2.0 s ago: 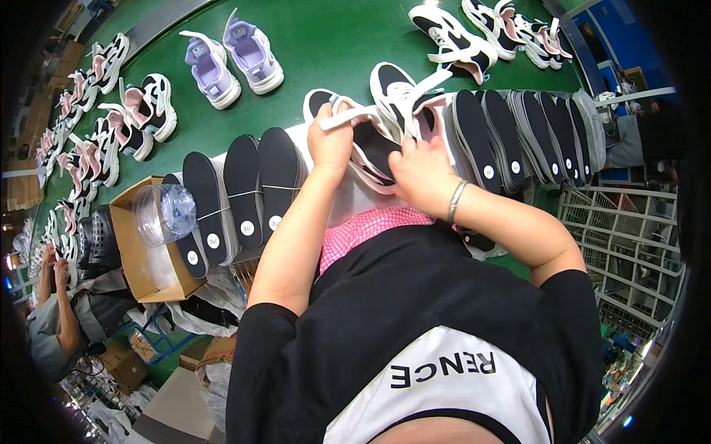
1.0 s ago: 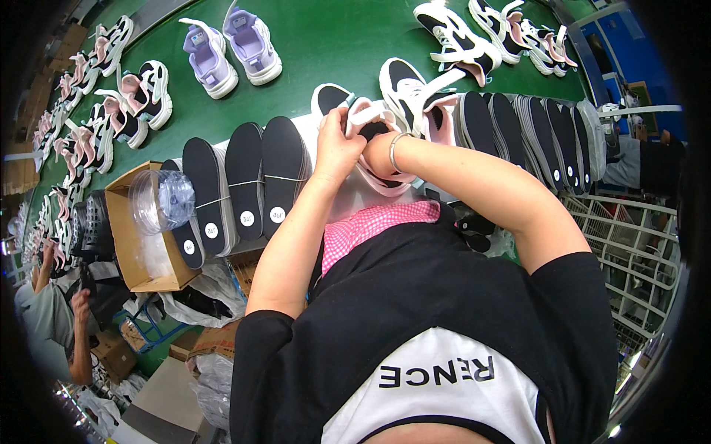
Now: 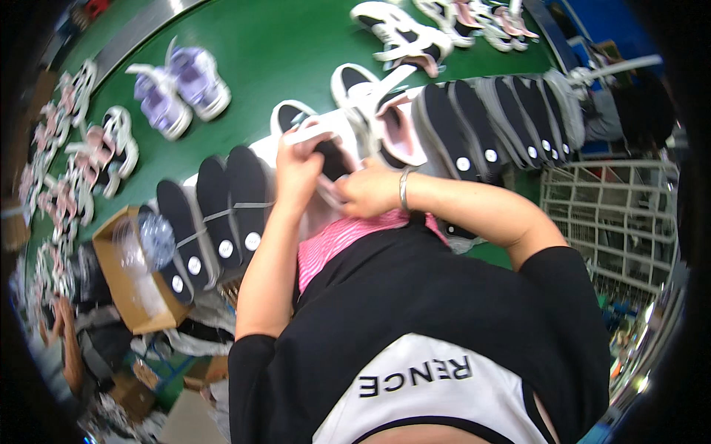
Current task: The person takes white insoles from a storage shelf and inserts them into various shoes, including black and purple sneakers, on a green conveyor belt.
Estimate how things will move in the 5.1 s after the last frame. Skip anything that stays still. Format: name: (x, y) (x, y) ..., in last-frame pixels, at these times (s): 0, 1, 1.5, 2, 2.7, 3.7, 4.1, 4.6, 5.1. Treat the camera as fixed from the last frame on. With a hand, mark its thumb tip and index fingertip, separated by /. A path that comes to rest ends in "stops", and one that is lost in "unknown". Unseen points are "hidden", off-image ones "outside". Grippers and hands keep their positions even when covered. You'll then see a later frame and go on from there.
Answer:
black and white sneaker with pink lining: (317, 150) (331, 136) stops
black and white sneaker with pink lining: (378, 113) (386, 133) (386, 134) (384, 133) (389, 134) (398, 137) (391, 135) (391, 125) (396, 134)
black insole with grey underside: hidden (440, 174) (411, 144) (403, 137) (406, 142) (413, 155) (411, 162) (413, 154) (414, 148)
small clear plastic film: hidden hidden hidden hidden hidden (401, 119) (454, 127) (430, 143) hidden
left hand: (316, 156)/(322, 132) (384, 109)/(370, 105) (385, 114)/(372, 110) (388, 114)/(376, 109) (388, 112)/(378, 106) (389, 103)/(392, 111) (405, 139)/(401, 123) (423, 147)/(424, 138) (146, 226)/(119, 230)
right hand: (350, 208)/(349, 198) (437, 167)/(446, 176) (437, 175)/(440, 162) (401, 158)/(403, 152) (422, 176)/(428, 170) (411, 125)/(410, 127) (466, 126)/(463, 126) (443, 153)/(441, 145) (435, 181)/(430, 179)

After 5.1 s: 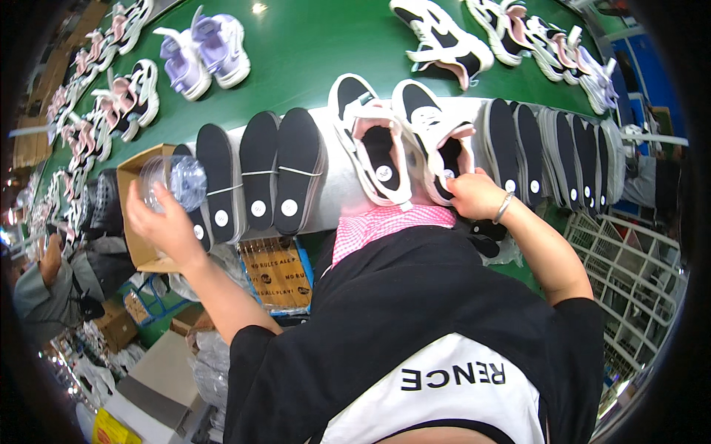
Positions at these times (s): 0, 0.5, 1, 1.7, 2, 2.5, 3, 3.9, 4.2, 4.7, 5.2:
black and white sneaker with pink lining: (370, 139) (371, 97) (274, 31) stops
black and white sneaker with pink lining: (435, 139) (412, 114) (326, 31) stops
black and white sneaker with pink lining: (442, 47) (442, 47) (439, 45) (450, 44) (416, 117) (432, 134) (425, 140) (426, 133) (427, 134) (429, 135) (432, 138)
black and white sneaker with pink lining: hidden hidden hidden (490, 37) (455, 84) (473, 104) stops
black insole with grey underside: (380, 155) (373, 109) (273, 28) stops
black insole with grey underside: (450, 159) (413, 132) (329, 26) stops
black insole with grey underside: hidden hidden hidden hidden hidden (510, 143) (477, 170) (455, 147) (451, 137) (451, 138) (447, 152)
left hand: (157, 183)/(129, 182) (400, 123)/(394, 88) (364, 67)/(346, 44) (395, 133)/(386, 114) (423, 124)/(410, 101) (432, 108)/(432, 107) (433, 97)/(423, 112) (443, 141)/(433, 108) (440, 143)/(437, 114) (441, 144)/(439, 117) (435, 141)/(432, 115)
right hand: (462, 200)/(457, 196) (418, 186)/(419, 162) (454, 77)/(459, 49) (468, 54)/(469, 56) (436, 138)/(440, 131) (501, 157)/(515, 151) (500, 195)/(500, 194) (471, 177)/(475, 175) (451, 161)/(455, 160) (446, 164)/(443, 159) (456, 194)/(459, 196)

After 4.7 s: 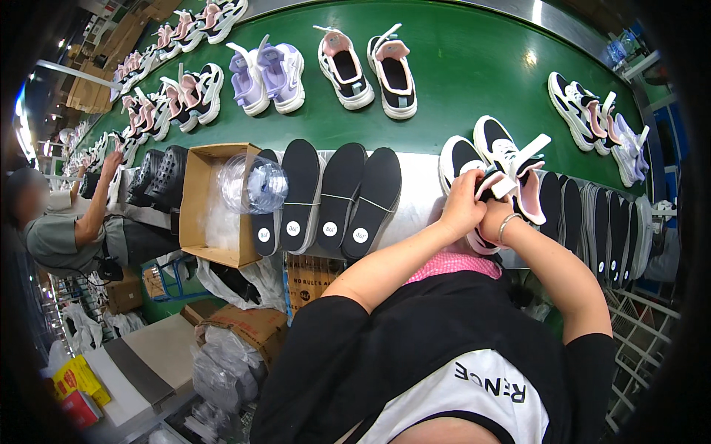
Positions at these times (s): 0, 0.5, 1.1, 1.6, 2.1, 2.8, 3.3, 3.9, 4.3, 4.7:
black and white sneaker with pink lining: (469, 191) (470, 194) (469, 192) (466, 193) (479, 200) (466, 187) (473, 176) stops
black and white sneaker with pink lining: (510, 169) (510, 169) (510, 169) (510, 169) (510, 169) (509, 168) (508, 166) (511, 181) (520, 203) (516, 197)
black insole with grey underside: (489, 196) (482, 209) (482, 209) (485, 213) (489, 217) (472, 202) (481, 189) stops
black insole with grey underside: hidden hidden hidden hidden hidden hidden hidden (566, 214) (565, 254) (530, 208)
left hand: (478, 201)/(481, 175) (473, 198)/(474, 173) (475, 187)/(472, 171) (477, 205)/(476, 181) (479, 168)/(483, 181) (471, 160)/(462, 140) (244, 158)/(236, 151) (522, 178)/(530, 146) (535, 179)/(520, 169) (528, 170)/(518, 163)
right hand: (480, 221)/(478, 215) (483, 250)/(486, 252) (492, 223)/(486, 218) (472, 216)/(472, 205) (498, 190)/(491, 176) (512, 184)/(510, 181) (518, 222)/(524, 209) (554, 232)/(568, 230) (568, 248)/(563, 259) (529, 230)/(538, 222)

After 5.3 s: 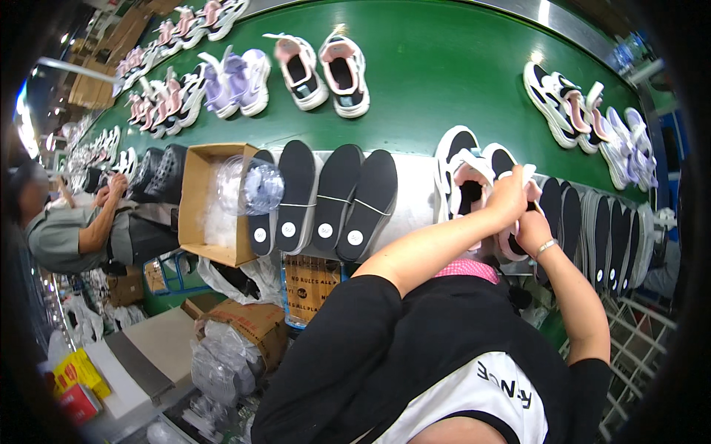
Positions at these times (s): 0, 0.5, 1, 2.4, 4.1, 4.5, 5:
black and white sneaker with pink lining: (464, 178) (464, 178) (464, 178) (449, 142) (394, 67) stops
black and white sneaker with pink lining: (511, 200) (506, 198) (507, 200) (486, 173) (433, 79) stops
black and white sneaker with pink lining: (552, 105) (552, 105) (552, 105) (552, 105) (481, 189) stops
black and white sneaker with pink lining: (579, 113) (579, 113) (579, 113) (579, 113) (531, 196) (533, 186) (533, 186)
black insole with grey underside: (470, 196) (470, 196) (470, 196) (450, 147) (397, 66) stops
black insole with grey underside: (529, 209) (517, 204) (518, 216) (483, 184) (435, 76) stops
black insole with grey underside: hidden hidden hidden hidden hidden (547, 208) (498, 211)
left hand: (529, 186)/(518, 174) (521, 178)/(511, 170) (520, 180)/(510, 171) (474, 160)/(475, 125) (477, 193)/(465, 164) (479, 169)/(476, 163) (489, 166)/(488, 169)
right hand: (515, 223)/(511, 217) (512, 223)/(515, 224) (517, 256)/(519, 246) (499, 222)/(499, 203) (533, 225)/(544, 215) (539, 226)/(549, 221) (519, 249)/(520, 246)

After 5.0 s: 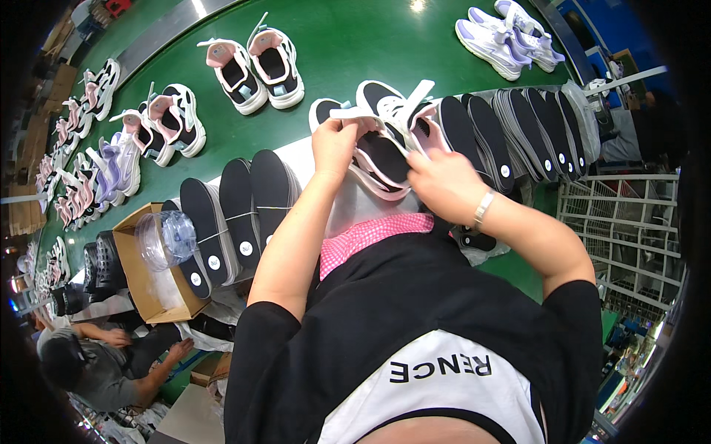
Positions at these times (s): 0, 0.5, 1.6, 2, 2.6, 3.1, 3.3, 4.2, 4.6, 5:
black and white sneaker with pink lining: (361, 150) (365, 150) (369, 150) (371, 153) (348, 160) (356, 149) stops
black and white sneaker with pink lining: (402, 120) (402, 120) (402, 120) (402, 120) (402, 120) (425, 128) (421, 139) stops
black insole with grey underside: (387, 159) (388, 154) (384, 144) (386, 157) (361, 169) (369, 157) stops
black insole with grey underside: hidden hidden hidden hidden hidden (501, 132) (490, 172) (429, 142) stops
left hand: (355, 120)/(359, 124) (363, 123)/(367, 123) (371, 149)/(367, 127) (369, 150)/(368, 129) (351, 150)/(351, 128) (436, 107)/(419, 97) (420, 107)/(406, 103) (423, 111)/(411, 106) (427, 110)/(416, 104) (429, 110)/(417, 105)
right hand: (425, 185)/(424, 182) (410, 181)/(416, 167) (391, 170)/(382, 162) (410, 194)/(405, 184) (421, 154)/(414, 140) (502, 138)/(512, 137) (490, 153)/(492, 166) (440, 158)/(445, 156) (443, 159)/(442, 157) (441, 150)/(439, 147)

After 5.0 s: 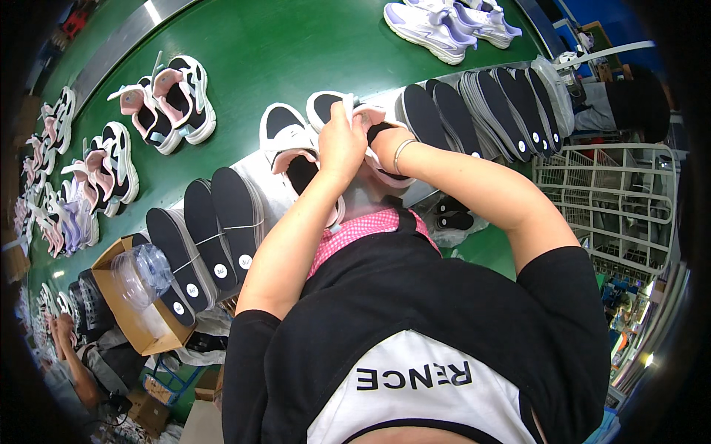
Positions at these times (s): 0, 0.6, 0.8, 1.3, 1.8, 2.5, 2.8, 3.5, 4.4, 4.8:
black and white sneaker with pink lining: (297, 159) (297, 159) (297, 159) (297, 159) (297, 159) (228, 80) (207, 83) stops
black and white sneaker with pink lining: (359, 137) (364, 137) (368, 136) (368, 137) (374, 139) (271, 70) (253, 62) stops
black insole with grey underside: (378, 134) (387, 143) (389, 142) (389, 143) (394, 153) (260, 81) (249, 64) stops
stack of black insoles: (423, 119) (423, 119) (423, 119) (423, 119) (423, 119) (423, 119) (426, 133) (348, 174) (341, 171) (257, 331)
stack of black insoles: (453, 119) (453, 119) (453, 119) (453, 119) (453, 119) (453, 118) (441, 133) (425, 112) (413, 113) (319, 246)
left hand: (359, 116)/(345, 111) (360, 113)/(348, 109) (365, 114)/(353, 110) (368, 114)/(357, 109) (379, 133)/(363, 106) (257, 50)/(231, 29) (408, 133)/(388, 128) (352, 171)/(339, 161) (333, 195)/(309, 191) (290, 316)/(274, 320)
right hand: (380, 157)/(379, 152) (414, 181)/(413, 171) (409, 175)/(407, 165) (412, 173)/(403, 163) (407, 188)/(403, 179) (461, 137)/(471, 133) (440, 150)/(454, 143) (439, 135)/(442, 112) (414, 140)/(412, 116) (362, 258)/(337, 235)

